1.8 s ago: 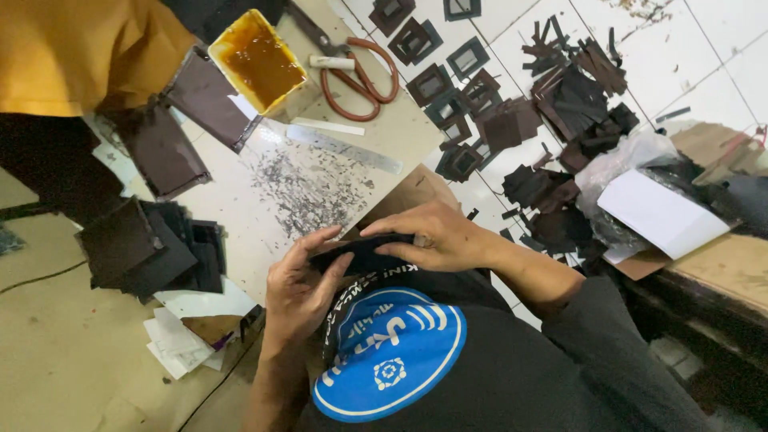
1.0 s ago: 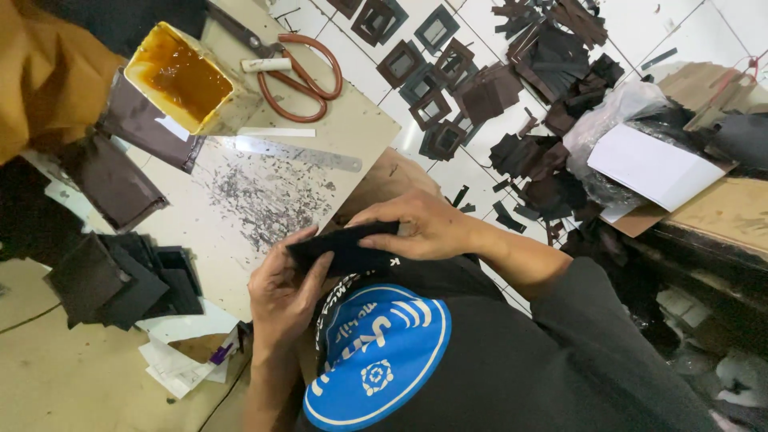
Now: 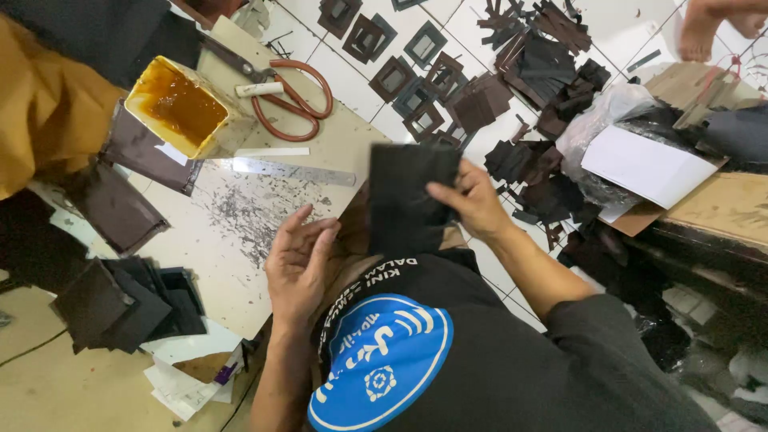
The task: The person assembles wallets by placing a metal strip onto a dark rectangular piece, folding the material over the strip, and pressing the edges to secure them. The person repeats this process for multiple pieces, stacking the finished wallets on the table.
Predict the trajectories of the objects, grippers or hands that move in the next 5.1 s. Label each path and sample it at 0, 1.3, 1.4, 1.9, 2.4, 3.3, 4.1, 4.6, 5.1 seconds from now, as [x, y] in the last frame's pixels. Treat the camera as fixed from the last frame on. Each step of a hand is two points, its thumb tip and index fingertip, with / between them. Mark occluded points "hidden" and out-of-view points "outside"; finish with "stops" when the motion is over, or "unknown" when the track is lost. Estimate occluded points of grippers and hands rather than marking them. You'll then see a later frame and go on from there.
steel ruler: [294, 172] [294, 172] [294, 172] [294, 172] [274, 195] [262, 252] [255, 259] [262, 252] [267, 250]
dark leather wallet piece: [413, 198] [478, 99] [478, 99] hidden hidden hidden hidden hidden hidden
brown lining with leather center strip: hidden hidden hidden hidden hidden hidden hidden [59, 246] outside
left hand: [330, 236]/[308, 202] [299, 218]/[285, 202] [298, 217]/[286, 200] [305, 231]/[292, 216] [264, 278]/[246, 264] [257, 267]/[237, 260] [113, 282]/[67, 296] [58, 264]/[40, 281] outside
right hand: [423, 187]/[428, 165] [505, 142]/[517, 135] [487, 148]/[495, 140] [361, 167]/[357, 158] [326, 215]/[307, 206] [283, 133]/[273, 126] [322, 252]/[302, 232] [323, 239]/[305, 223] [325, 227]/[310, 214]

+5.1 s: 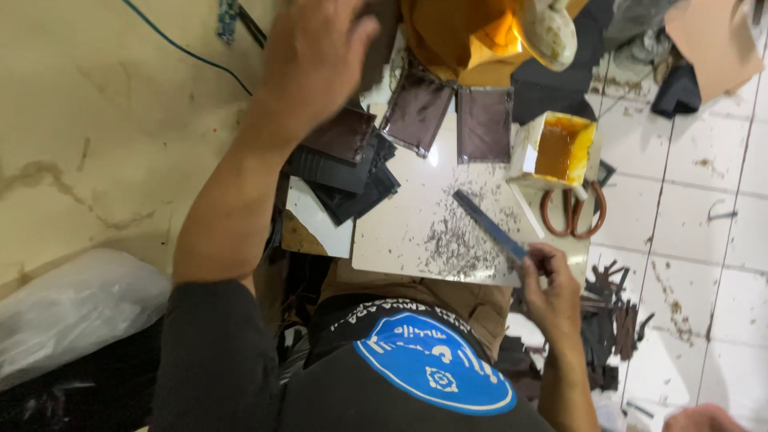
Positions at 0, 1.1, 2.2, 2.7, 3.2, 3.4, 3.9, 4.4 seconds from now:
steel ruler: [492, 228] [550, 230] [467, 217] [463, 217] stops
brown lining with leather center strip: [374, 42] [445, 205] [459, 208] stops
left hand: [385, 49]/[398, 28] [442, 224]/[459, 208] [422, 216]/[426, 197] [420, 217]/[422, 199] [418, 215]/[421, 196] stops
right hand: [525, 263]/[530, 248] [577, 263]/[603, 252] [503, 230]/[512, 214] [500, 228]/[512, 214] [501, 227]/[512, 214] [500, 227]/[512, 214] [498, 227]/[511, 212] [500, 226]/[516, 209]

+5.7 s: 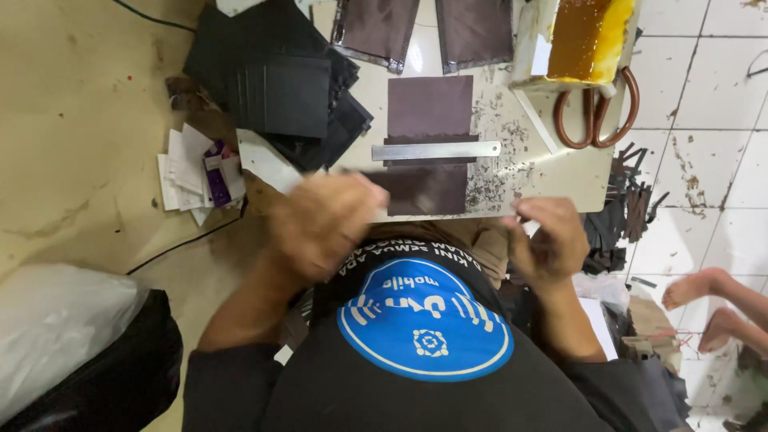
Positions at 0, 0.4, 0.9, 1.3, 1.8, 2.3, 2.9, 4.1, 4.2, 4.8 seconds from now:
brown card-slot panel: [402, 192] [446, 247] [442, 228] [429, 207] [429, 201] [427, 200] [426, 200] [436, 194] stops
left hand: [368, 209]/[379, 196] [427, 262]/[437, 256] [391, 235]/[389, 217] [393, 196]/[385, 204] [392, 189]/[383, 201] stops
right hand: [499, 213]/[518, 203] [482, 256]/[481, 252] [501, 228]/[505, 231] [480, 197]/[491, 189] [476, 195]/[477, 184] [475, 195]/[475, 184] [472, 194]/[473, 183] [471, 190]/[469, 178] stops

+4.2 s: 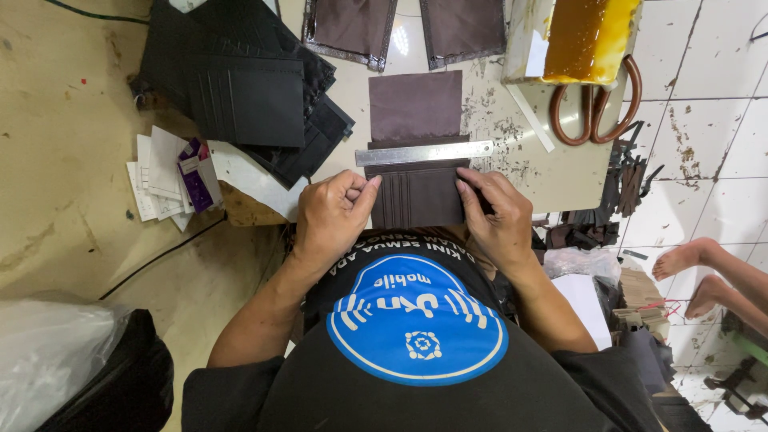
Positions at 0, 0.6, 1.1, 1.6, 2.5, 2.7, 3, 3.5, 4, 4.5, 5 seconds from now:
steel ruler: [424, 152] [424, 152] [424, 152] [424, 152] [424, 152] [424, 152] [424, 152] [419, 135] [493, 125] [487, 127] [487, 119]
brown lining with leather center strip: [416, 142] [416, 142] [416, 142] [416, 142] [416, 142] [416, 142] [416, 142] [416, 142] [411, 132] [448, 180] [404, 198]
brown card-slot panel: [418, 196] [417, 197] [416, 202] [413, 206] [372, 226] [372, 226] [372, 226] [372, 226] [411, 193] [424, 221] [408, 160]
left hand: [376, 184]/[366, 198] [378, 184]/[366, 197] [379, 184]/[363, 195] [380, 200]/[374, 175] [325, 188]/[318, 204] [305, 189]/[298, 211] [294, 194]/[296, 187] [323, 145]/[325, 120] [404, 113]/[406, 75] [420, 179]/[434, 165] [418, 247]/[421, 229]
right hand: [460, 183]/[457, 170] [461, 182]/[458, 169] [459, 180]/[460, 170] [446, 198]/[457, 185] [399, 112]/[419, 67] [357, 122]/[355, 67] [310, 122]/[305, 67] [465, 150]/[466, 130] [520, 164]/[531, 157] [501, 168]/[509, 159] [496, 157]/[510, 143]

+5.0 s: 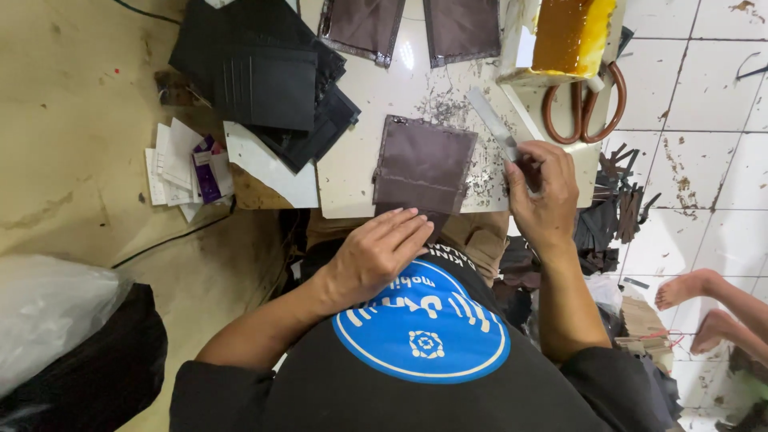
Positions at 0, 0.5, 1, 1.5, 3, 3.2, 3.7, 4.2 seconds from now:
steel ruler: [497, 128] [538, 143] stops
brown lining with leather center strip: [418, 194] [424, 197] [434, 202] [428, 207] [557, 221] [608, 238] [597, 234] hidden
brown card-slot panel: [426, 154] [418, 153] [413, 163] [429, 164] [597, 204] [663, 214] [610, 223] hidden
left hand: [429, 242]/[432, 224] [426, 232]/[431, 200] [422, 215]/[423, 184] [406, 179]/[401, 149] [501, 209]/[500, 154] [525, 194]/[530, 148] [529, 182]/[533, 147] [576, 193]/[587, 157]
right hand: [506, 161]/[519, 148] [410, 169]/[443, 100] [398, 125]/[431, 47] [471, 141]/[482, 93] [557, 226]/[576, 219] [658, 230]/[667, 232] [608, 257]/[600, 264] [608, 229]/[604, 177]

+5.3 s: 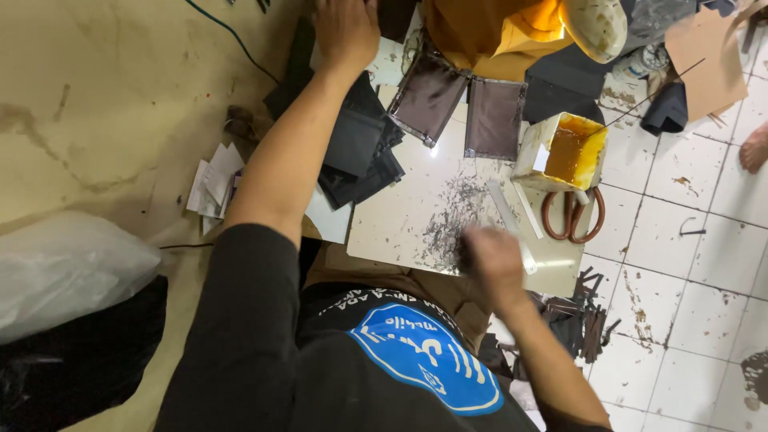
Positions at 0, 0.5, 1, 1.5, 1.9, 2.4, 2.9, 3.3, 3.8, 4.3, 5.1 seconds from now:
steel ruler: [509, 222] [509, 222] [509, 222] [509, 222] [509, 222] [494, 215] [515, 227] [481, 237] [447, 214] [443, 208] [442, 205]
brown lining with leather center strip: hidden [397, 19] [424, 69] [475, 164] [439, 210] [427, 202] [424, 208] [436, 203] stops
right hand: [463, 235]/[462, 226] [480, 217]/[482, 209] [465, 235]/[462, 210] [466, 244]/[512, 195] [490, 240]/[517, 211] [509, 254]/[511, 229] [543, 265]/[564, 242] [528, 264]/[544, 244] [479, 224]/[491, 202] [476, 216]/[491, 195] [475, 215]/[488, 195]

